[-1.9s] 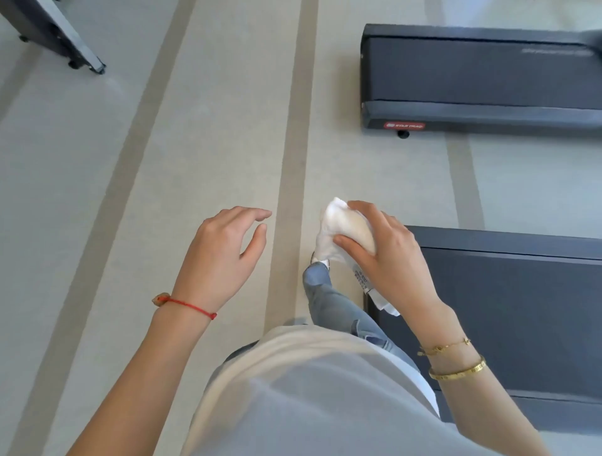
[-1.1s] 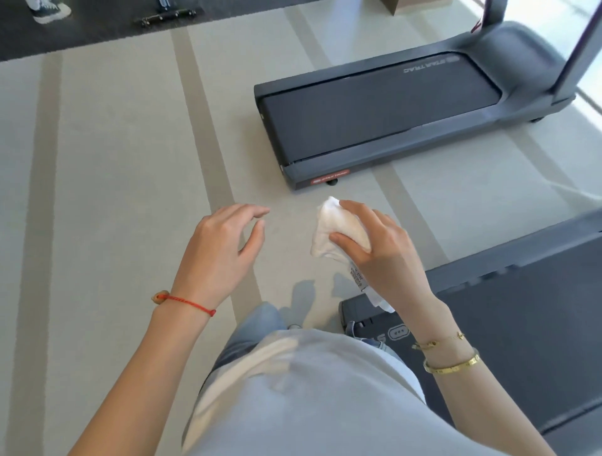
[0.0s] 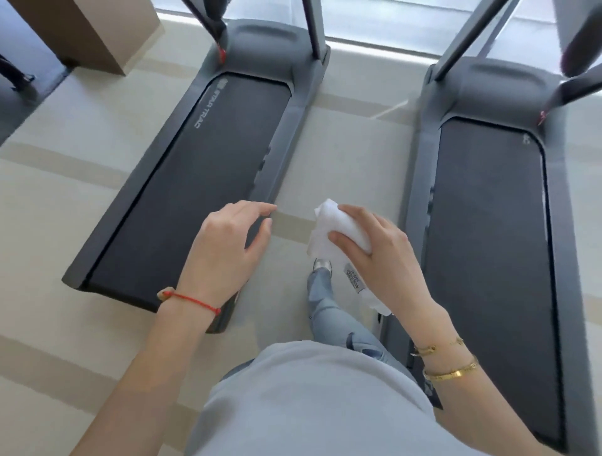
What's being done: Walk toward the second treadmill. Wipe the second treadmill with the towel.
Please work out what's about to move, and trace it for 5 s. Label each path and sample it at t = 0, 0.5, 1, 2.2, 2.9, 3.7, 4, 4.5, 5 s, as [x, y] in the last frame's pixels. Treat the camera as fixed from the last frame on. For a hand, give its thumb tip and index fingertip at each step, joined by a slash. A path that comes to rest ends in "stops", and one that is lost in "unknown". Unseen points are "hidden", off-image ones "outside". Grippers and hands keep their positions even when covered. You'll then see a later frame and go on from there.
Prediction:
white towel: [336, 237] [397, 94] [444, 27] outside outside outside outside outside outside
left hand: [264, 222]/[272, 212] [349, 66]/[354, 67] outside/[422, 1] outside outside outside outside stops
right hand: [335, 233]/[342, 211] [397, 86]/[404, 78] [447, 15]/[454, 16] outside outside outside outside outside outside

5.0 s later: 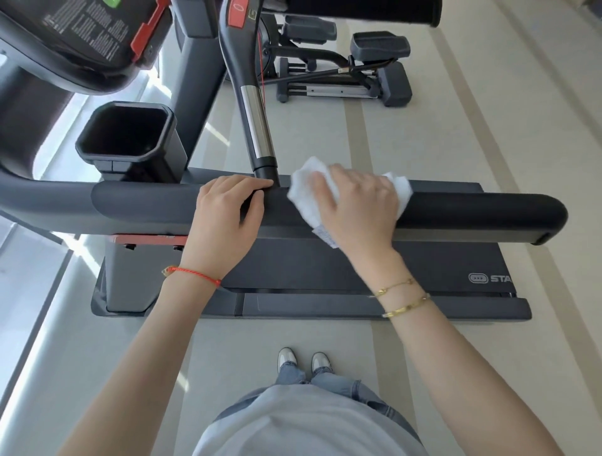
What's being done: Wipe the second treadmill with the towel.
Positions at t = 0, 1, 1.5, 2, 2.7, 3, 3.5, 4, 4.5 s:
white towel: [318, 197] [459, 206] [544, 212] [539, 211] [543, 214] [534, 207] [512, 210] [432, 207] [315, 201]
left hand: [254, 193]/[268, 188] [403, 195]/[405, 194] [493, 192]/[483, 195] [492, 191]/[483, 195] [492, 191]/[480, 196] [492, 192]/[480, 196] [479, 194]/[466, 190] [394, 195]/[391, 192] [265, 195]/[274, 185]
right hand: [325, 169]/[336, 192] [470, 193]/[474, 181] [561, 190]/[539, 193] [550, 187]/[530, 199] [558, 198]/[547, 191] [542, 181]/[533, 202] [520, 201]/[511, 182] [439, 192]/[438, 180] [319, 187]/[324, 174]

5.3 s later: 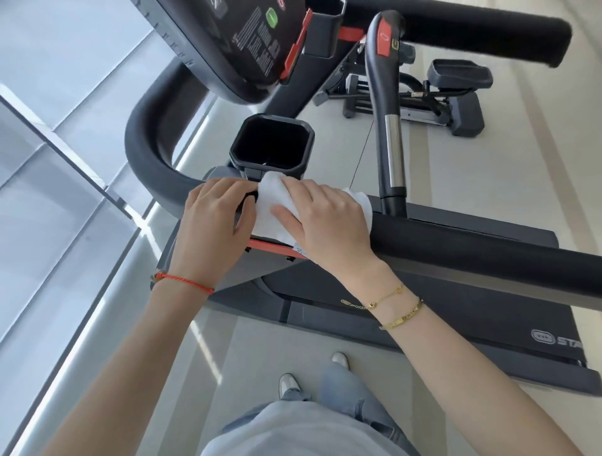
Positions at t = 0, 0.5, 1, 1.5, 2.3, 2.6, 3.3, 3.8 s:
white towel: [282, 207] [328, 163] [285, 133] [282, 134] [280, 132] [295, 145] [298, 141] [299, 153]
left hand: [245, 200]/[254, 193] [240, 153]/[245, 139] [244, 135]/[238, 117] [242, 136]/[242, 116] [250, 139]/[254, 111] [249, 136]/[254, 106] stops
right hand: [274, 202]/[289, 179] [330, 130]/[346, 152] [279, 119]/[272, 103] [277, 126]/[264, 103] [277, 123]/[267, 108] [291, 145]/[296, 105] [291, 128]/[298, 109] [303, 147]/[298, 119]

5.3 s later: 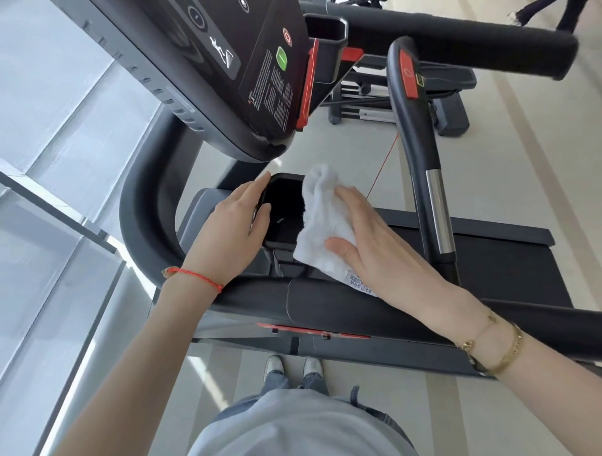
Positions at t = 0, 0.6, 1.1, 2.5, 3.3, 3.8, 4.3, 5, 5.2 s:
white towel: [325, 224] [322, 212] [301, 193] [317, 202] [322, 212] [296, 192] [322, 206] [320, 205] [301, 196]
right hand: [328, 237]/[338, 185] [319, 216]/[330, 171] [298, 192]/[289, 171] [312, 188]/[307, 170] [318, 214]/[335, 170] [285, 183]/[275, 166] [315, 192]/[320, 178] [313, 190]/[319, 177] [292, 187]/[293, 175]

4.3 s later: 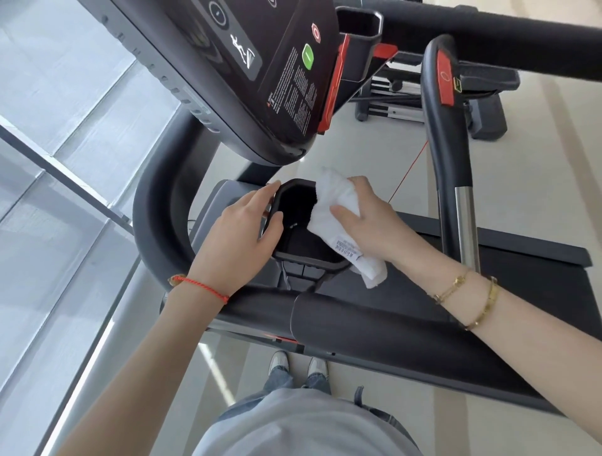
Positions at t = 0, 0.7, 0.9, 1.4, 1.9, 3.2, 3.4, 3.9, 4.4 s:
white towel: [338, 216] [336, 215] [316, 204] [335, 213] [319, 206] [316, 202] [308, 203] [340, 230] [339, 232]
right hand: [332, 202]/[338, 187] [329, 200]/[338, 185] [308, 195]/[310, 182] [334, 202]/[337, 188] [312, 192]/[319, 187] [308, 194]/[306, 178] [298, 193]/[294, 176] [332, 226]/[361, 188] [331, 228]/[360, 190]

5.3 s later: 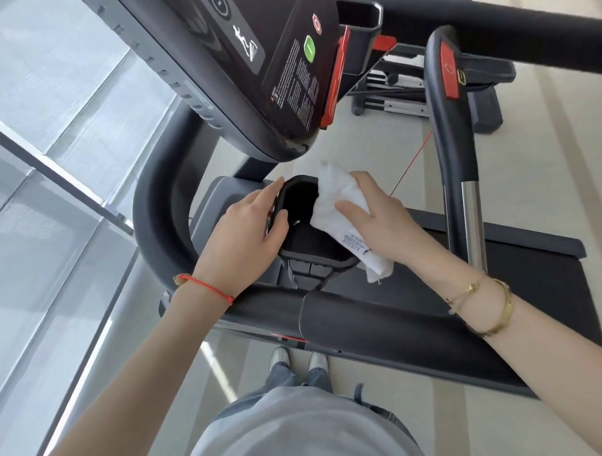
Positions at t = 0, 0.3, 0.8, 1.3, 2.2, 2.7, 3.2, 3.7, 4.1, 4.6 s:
white towel: [340, 211] [315, 199] [345, 222] [346, 226] [335, 204] [316, 200] [345, 227] [344, 227] [317, 199] [338, 206]
right hand: [337, 196]/[338, 182] [308, 183]/[300, 168] [341, 215]/[361, 182] [337, 221]/[362, 189] [329, 191]/[325, 176] [306, 187]/[300, 171] [340, 223]/[364, 182] [340, 223]/[366, 187] [306, 182]/[299, 169] [343, 188]/[336, 184]

